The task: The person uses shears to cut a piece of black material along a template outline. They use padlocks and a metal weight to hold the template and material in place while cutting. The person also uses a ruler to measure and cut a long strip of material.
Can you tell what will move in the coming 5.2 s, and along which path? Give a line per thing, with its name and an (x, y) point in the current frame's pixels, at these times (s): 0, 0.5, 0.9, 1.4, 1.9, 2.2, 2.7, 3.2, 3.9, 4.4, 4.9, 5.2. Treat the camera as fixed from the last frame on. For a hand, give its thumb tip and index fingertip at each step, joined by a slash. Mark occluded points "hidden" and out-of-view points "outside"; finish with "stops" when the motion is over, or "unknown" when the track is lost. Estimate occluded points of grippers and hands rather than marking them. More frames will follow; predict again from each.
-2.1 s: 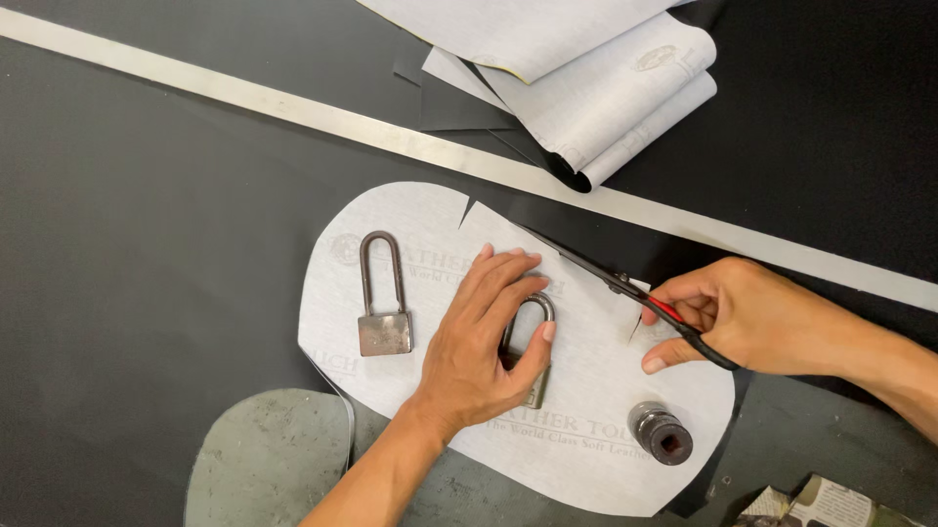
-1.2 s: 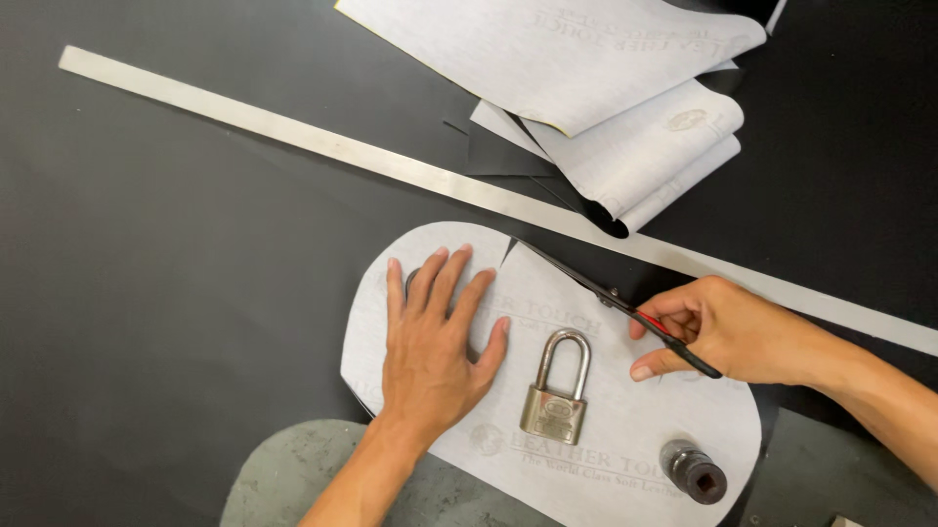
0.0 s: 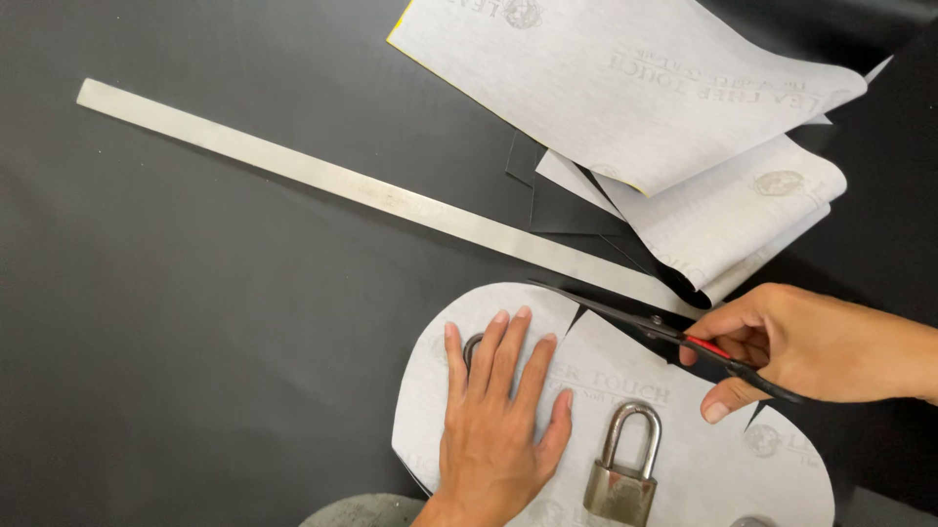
shears with red and black handles: (657, 328) (662, 301) (659, 278) (642, 243) (615, 223) (590, 221) (583, 207) (573, 200) (550, 176) (590, 195) (850, 448) (886, 509)
left hand: (566, 396)/(549, 342) (564, 387)/(546, 332) (566, 387)/(552, 336) (551, 369)/(545, 333) (573, 368)/(563, 342) (569, 359)/(559, 343) (554, 357)/(553, 338) (551, 348)/(548, 328) (532, 326)/(545, 317) (531, 351)/(523, 300) (538, 351)/(520, 305) (488, 475)/(449, 416)
right hand: (710, 415)/(708, 379) (715, 381)/(720, 344) (741, 345)/(722, 310) (728, 293)/(706, 258) (708, 248)/(681, 226) (697, 210)/(649, 211) (693, 175)/(637, 188) (677, 160)/(628, 180) (636, 101)/(594, 124) (667, 215)/(635, 171) (795, 505)/(829, 459) outside/(824, 506)

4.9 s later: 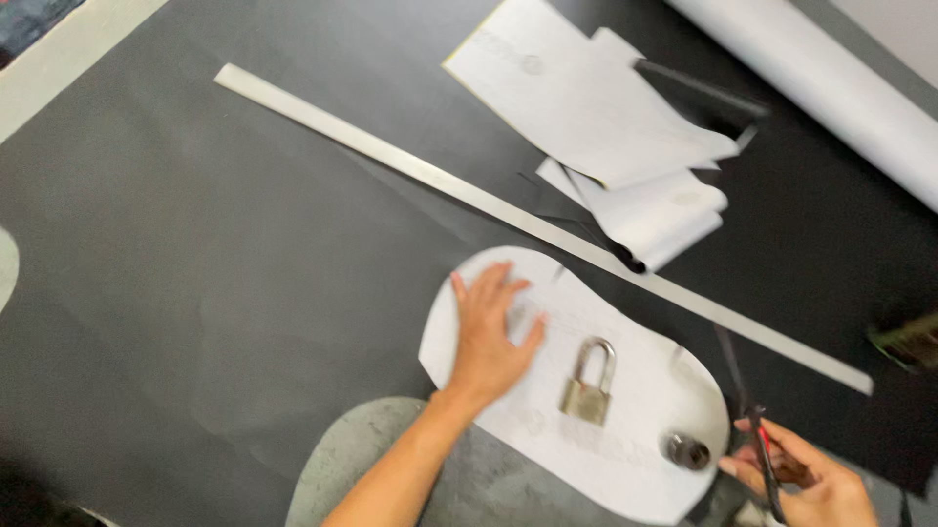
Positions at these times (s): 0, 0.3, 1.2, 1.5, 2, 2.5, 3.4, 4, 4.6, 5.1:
shears with red and black handles: (750, 414) (781, 467) (751, 467) (779, 483) (705, 351) (621, 326) (574, 522) outside outside outside
white rounded notched template: (569, 381) (569, 381) (566, 358) (555, 401) (503, 455) (490, 477) (582, 445) stops
dark metal socket weight: (686, 451) (686, 451) (686, 451) (686, 451) (686, 451) (686, 451) outside outside stops
left hand: (542, 318)/(529, 284) (499, 428)/(466, 383) (642, 478)/(638, 468) outside/(594, 522) outside outside outside outside stops
right hand: (722, 464)/(739, 428) (729, 495)/(743, 479) (700, 483)/(712, 468) (727, 506)/(761, 493) (675, 400)/(699, 371) (607, 374)/(631, 347) outside outside outside outside

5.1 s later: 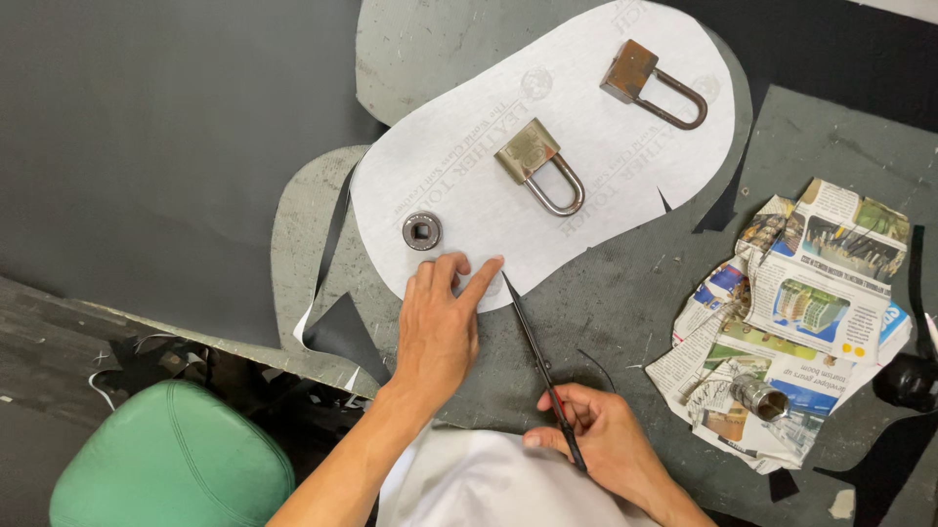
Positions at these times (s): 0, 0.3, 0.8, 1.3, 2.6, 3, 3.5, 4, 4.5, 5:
shears with red and black handles: (542, 366) (566, 380) (574, 363) (570, 363) (537, 342) (557, 356) (669, 355) (662, 359) stops
white rounded notched template: (542, 154) (542, 154) (542, 154) (542, 154) (542, 154) (542, 154) (542, 154) (526, 150) (511, 158) (502, 145)
brass padlock with shiny shackle: (538, 165) (538, 165) (538, 165) (538, 165) (538, 165) (538, 165) (538, 165) (538, 165) (529, 100) (765, 48)
rusty long-shackle padlock: (646, 82) (646, 82) (646, 82) (646, 82) (646, 82) (646, 82) (646, 82) (646, 82) (651, 63) (855, 52)
left hand: (466, 306)/(499, 259) (471, 303)/(497, 260) (473, 302)/(496, 261) (475, 298)/(494, 260) (478, 295)/(474, 261) (506, 303)/(493, 259) (498, 398)/(540, 391) (372, 211)/(342, 172) (375, 203)/(348, 188) (331, 188)/(322, 189)
right hand: (524, 441)/(544, 419) (577, 470)/(572, 436) (582, 444)/(584, 410) (576, 440)/(581, 413) (527, 414)/(542, 393) (551, 430)/(563, 405) (637, 407)/(705, 363) (450, 306)/(461, 230) (495, 103)/(512, 59) (710, 49)/(753, 7)

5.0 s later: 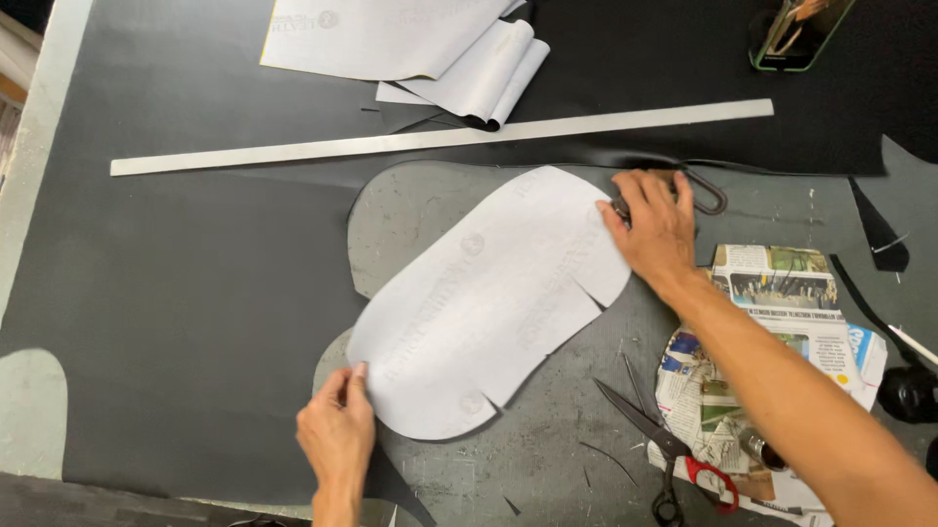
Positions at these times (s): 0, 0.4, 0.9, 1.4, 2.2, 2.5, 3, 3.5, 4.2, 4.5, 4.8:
white rounded notched template: (487, 302) (331, 297) (327, 327) stops
rounded black leather piece with white backing: hidden (513, 273) (503, 355) (504, 338) (521, 328) (520, 326) (524, 337) stops
brass padlock with shiny shackle: (627, 206) (686, 230) (686, 230) (686, 230) (686, 230) (686, 230) (674, 233) (674, 227) (611, 277) (510, 304) (513, 319)
rusty long-shackle padlock: (695, 189) (713, 211) stops
left hand: (359, 373)/(353, 375) (164, 326)/(181, 329) (458, 456)/(452, 394) (448, 353)/(421, 329) (462, 330)/(436, 300) (461, 329)/(446, 299) stops
right hand: (602, 208)/(618, 178) (492, 365)/(493, 318) (508, 469)/(500, 457) (552, 333)/(567, 286) (516, 381)/(519, 324) (518, 378)/(521, 323) (662, 235)/(678, 206) (664, 235)/(678, 201) (610, 288)/(623, 249) (512, 312)/(513, 270) (579, 321)/(581, 280)

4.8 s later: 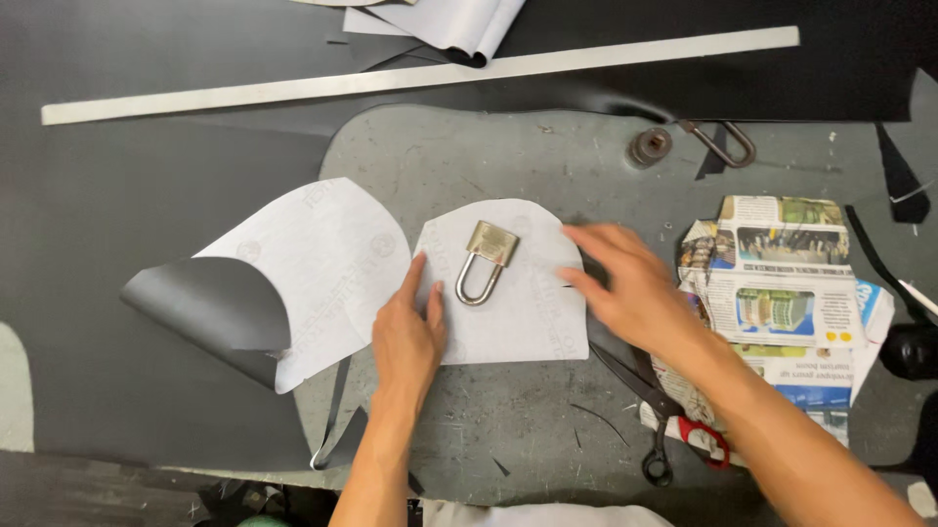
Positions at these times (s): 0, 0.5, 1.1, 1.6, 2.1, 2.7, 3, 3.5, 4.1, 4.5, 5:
shears with red and black handles: (663, 404) (690, 422) (664, 452) (621, 421) (608, 383) (611, 377) (612, 376) (612, 374) (616, 365) (616, 356) (617, 340)
left hand: (438, 287)/(420, 253) (599, 344)/(602, 319) (588, 344)/(595, 315) (578, 311)/(586, 284) (581, 309)/(585, 284) (579, 307)/(581, 281) (580, 306)/(582, 280) (578, 306)/(579, 280) (575, 305)/(573, 274) (575, 306)/(570, 274) (575, 304)/(564, 270)
right hand: (563, 275)/(566, 228) (679, 491)/(702, 439) (648, 525)/(661, 447) (603, 494)/(606, 468) (583, 459)/(594, 442) (587, 448)/(600, 433) (585, 444)/(603, 427) (588, 444)/(607, 430) (595, 437)/(612, 425) (598, 427)/(613, 417) (609, 417)/(621, 405)

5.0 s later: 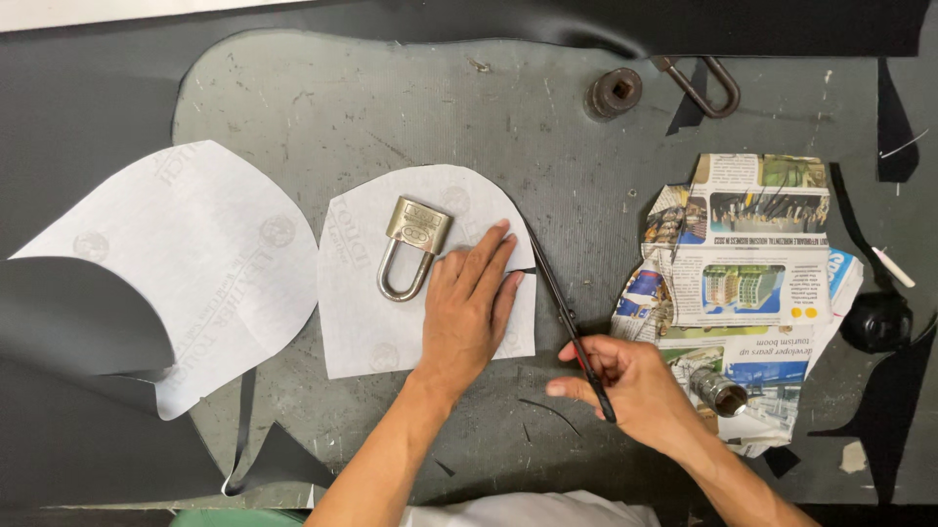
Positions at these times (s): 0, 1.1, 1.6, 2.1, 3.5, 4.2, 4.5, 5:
shears with red and black handles: (566, 316) (579, 279) (581, 265) (628, 245) (644, 280) (674, 270) (653, 249) (641, 250)
left hand: (520, 277)/(509, 239) (520, 272)/(506, 231) (522, 273)/(509, 232) (513, 273)/(507, 234) (519, 323)/(507, 285) stops
right hand: (552, 392)/(565, 372) (576, 350)/(588, 326) (586, 336)/(599, 314) (628, 320)/(635, 292) (693, 334)/(672, 308) (757, 318)/(719, 295) (724, 298)/(678, 273) (707, 293)/(677, 270)

